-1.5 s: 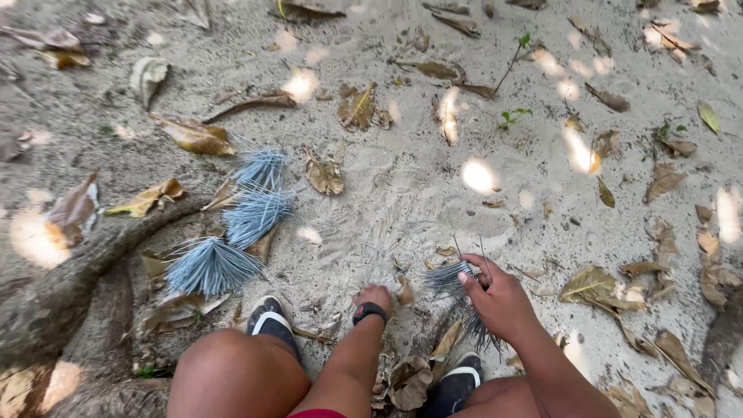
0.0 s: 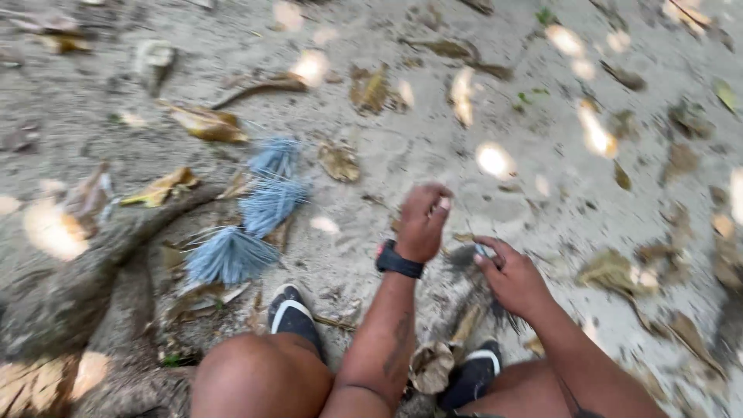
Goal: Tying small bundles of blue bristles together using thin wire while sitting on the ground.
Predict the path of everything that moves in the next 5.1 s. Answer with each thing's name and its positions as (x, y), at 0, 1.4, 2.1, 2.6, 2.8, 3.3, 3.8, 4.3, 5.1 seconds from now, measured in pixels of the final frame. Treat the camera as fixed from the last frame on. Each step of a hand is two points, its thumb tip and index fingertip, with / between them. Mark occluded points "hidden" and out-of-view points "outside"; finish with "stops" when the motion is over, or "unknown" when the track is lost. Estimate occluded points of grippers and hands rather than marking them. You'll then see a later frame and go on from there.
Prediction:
bundle of blue bristles on thin wire: (478, 258) (475, 254) (476, 241) (470, 238) (461, 237) (462, 254) (463, 273) (462, 268) (464, 266)
left hand: (447, 199)/(444, 210) (458, 245)/(459, 231) (382, 257)/(376, 245) (380, 250)/(378, 250) (388, 238)/(388, 238) (400, 202)/(397, 205) (399, 200)/(408, 216) (423, 218)/(416, 217) (416, 190)/(427, 202)
right hand: (480, 263)/(475, 247) (489, 254)/(481, 235) (486, 250)/(481, 237) (478, 245)/(473, 232) (465, 241)/(461, 229) (475, 257)/(466, 240) (474, 275)/(464, 259) (475, 271)/(467, 254) (472, 268)/(467, 253)

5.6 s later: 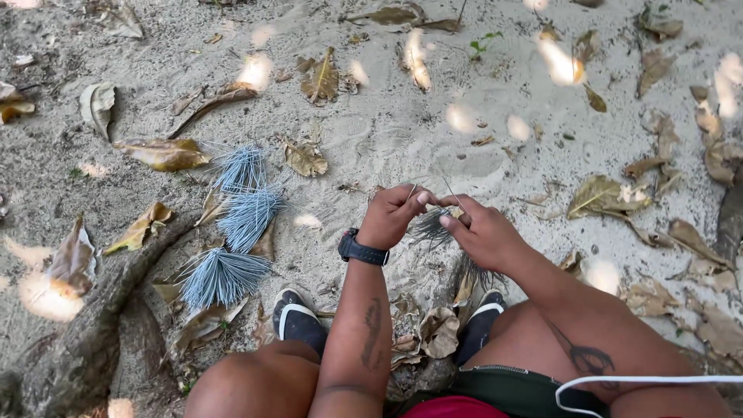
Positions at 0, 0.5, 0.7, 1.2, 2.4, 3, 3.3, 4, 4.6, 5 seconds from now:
left hand: (426, 196)/(425, 211) (424, 211)/(414, 215) (365, 202)/(365, 206) (378, 261)/(377, 256) (414, 194)/(415, 186) (390, 267)/(382, 258) (390, 232)/(394, 230) (415, 186)/(416, 178) (417, 197)/(422, 192) (439, 222)/(442, 220)
right hand: (448, 222)/(442, 209) (452, 222)/(447, 190) (453, 226)/(445, 202) (438, 230)/(430, 217) (441, 224)/(438, 220) (450, 233)/(444, 223) (448, 231)/(443, 223) (446, 232)/(443, 225) (445, 232)/(440, 226) (443, 227)/(439, 206)

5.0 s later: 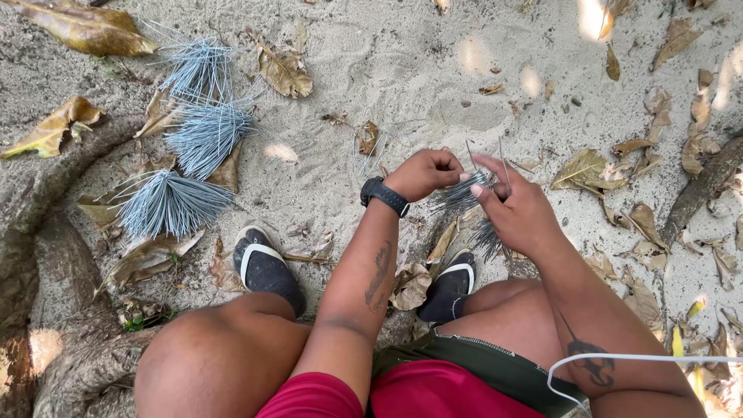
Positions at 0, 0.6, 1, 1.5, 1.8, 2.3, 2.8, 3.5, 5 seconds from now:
bundle of blue bristles on thin wire: (468, 192) (462, 216) (472, 219) (465, 205) (469, 219) (485, 204) (489, 215) (497, 213) (459, 174)
left hand: (458, 178)/(460, 175) (370, 171)/(352, 157) (377, 150)/(375, 147) (388, 141)/(397, 53) (374, 211)/(378, 123) (408, 249)/(423, 216) (412, 254)/(430, 221) (419, 264)/(431, 228) (373, 133)/(380, 127)
right hand: (480, 192)/(476, 164) (470, 227)/(467, 211) (473, 226)/(469, 207) (474, 212)/(461, 179) (483, 211)/(481, 156) (510, 197)/(513, 144) (514, 208)/(514, 155) (523, 206)/(521, 157) (464, 189)/(458, 167)

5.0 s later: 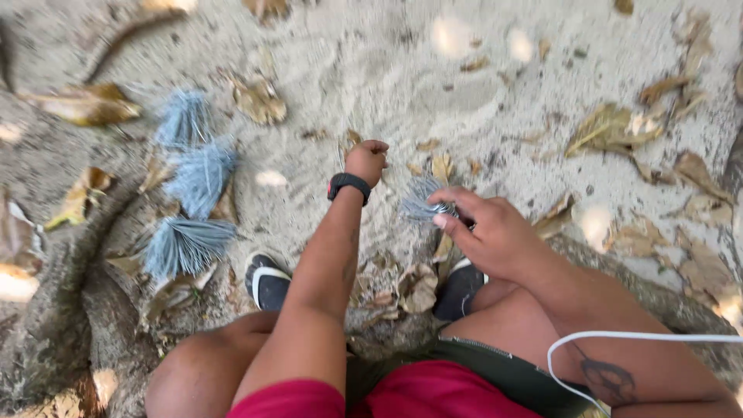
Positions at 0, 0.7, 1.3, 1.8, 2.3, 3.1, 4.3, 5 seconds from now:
bundle of blue bristles on thin wire: (432, 206) (439, 233) (439, 226) (397, 251) (410, 235) (437, 198) (433, 195) (412, 212)
left hand: (378, 155)/(385, 148) (390, 161)/(382, 141) (417, 175)/(413, 169) (384, 177)/(365, 172) (369, 163)/(367, 166) (406, 157)/(413, 148) (389, 133)/(400, 130) (324, 194)/(310, 176)
right hand: (439, 220)/(431, 198) (447, 236)/(436, 214) (442, 237)/(434, 210) (408, 256)/(395, 237) (419, 246)/(408, 224) (452, 194)/(453, 164) (449, 192)/(452, 153) (425, 220)/(419, 200)

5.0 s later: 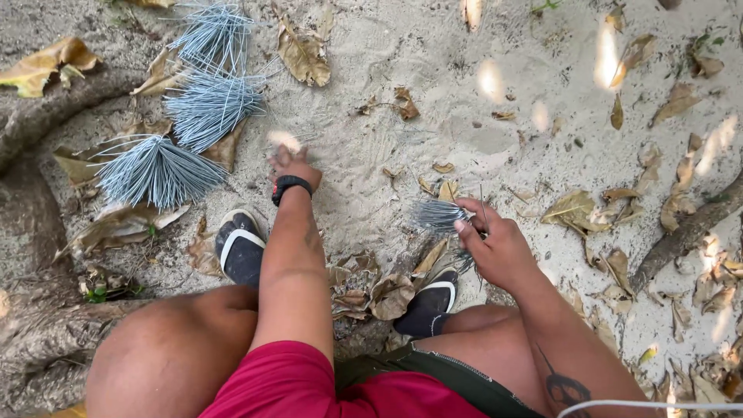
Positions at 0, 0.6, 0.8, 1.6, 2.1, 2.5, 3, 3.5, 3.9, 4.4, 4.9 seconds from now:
bundle of blue bristles on thin wire: (446, 216) (439, 216) (436, 221) (451, 225) (458, 217) (463, 216) (469, 217) (476, 209) (475, 204) (474, 194) (471, 186)
left hand: (315, 172)/(305, 149) (320, 196)/(314, 194) (327, 191)/(319, 190) (428, 140)/(426, 120) (468, 179)/(477, 166) (475, 186)/(485, 158) (485, 208)/(484, 185) (490, 248)/(475, 224) (485, 245)/(477, 213) (482, 229)/(472, 214) (476, 216)/(475, 203)
right hand: (458, 226)/(454, 207) (453, 232)/(447, 208) (455, 233)/(445, 206) (467, 231)/(459, 204) (479, 215)/(471, 201) (483, 214)/(480, 189) (493, 212)/(492, 184) (493, 206)/(485, 185) (489, 202)/(489, 184) stops

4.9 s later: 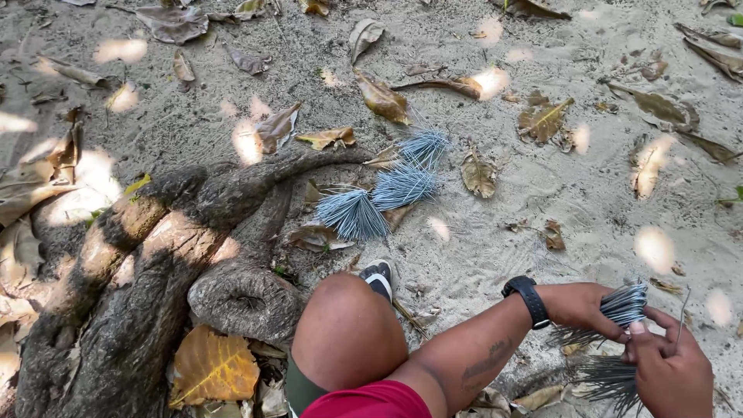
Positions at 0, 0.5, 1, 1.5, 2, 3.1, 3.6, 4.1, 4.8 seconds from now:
bundle of blue bristles on thin wire: (621, 308) (622, 323) (621, 303) (633, 345) (659, 345) (672, 358) (668, 355) (675, 360) (681, 357)
left hand: (619, 337)/(622, 329) (611, 350)/(619, 343) (622, 329)/(617, 321) (611, 370)/(625, 345) (634, 366)/(653, 342) (673, 398)/(681, 365) (667, 392)/(667, 362) (665, 333)/(687, 344) (665, 335)/(677, 335)
right hand: (640, 330)/(646, 318) (634, 335)/(644, 324) (640, 338)/(644, 321) (641, 341)/(644, 325) (656, 346)/(669, 324) (704, 358)/(700, 340) (692, 359)/(695, 348) (693, 355)/(706, 347) (703, 353)/(713, 347)

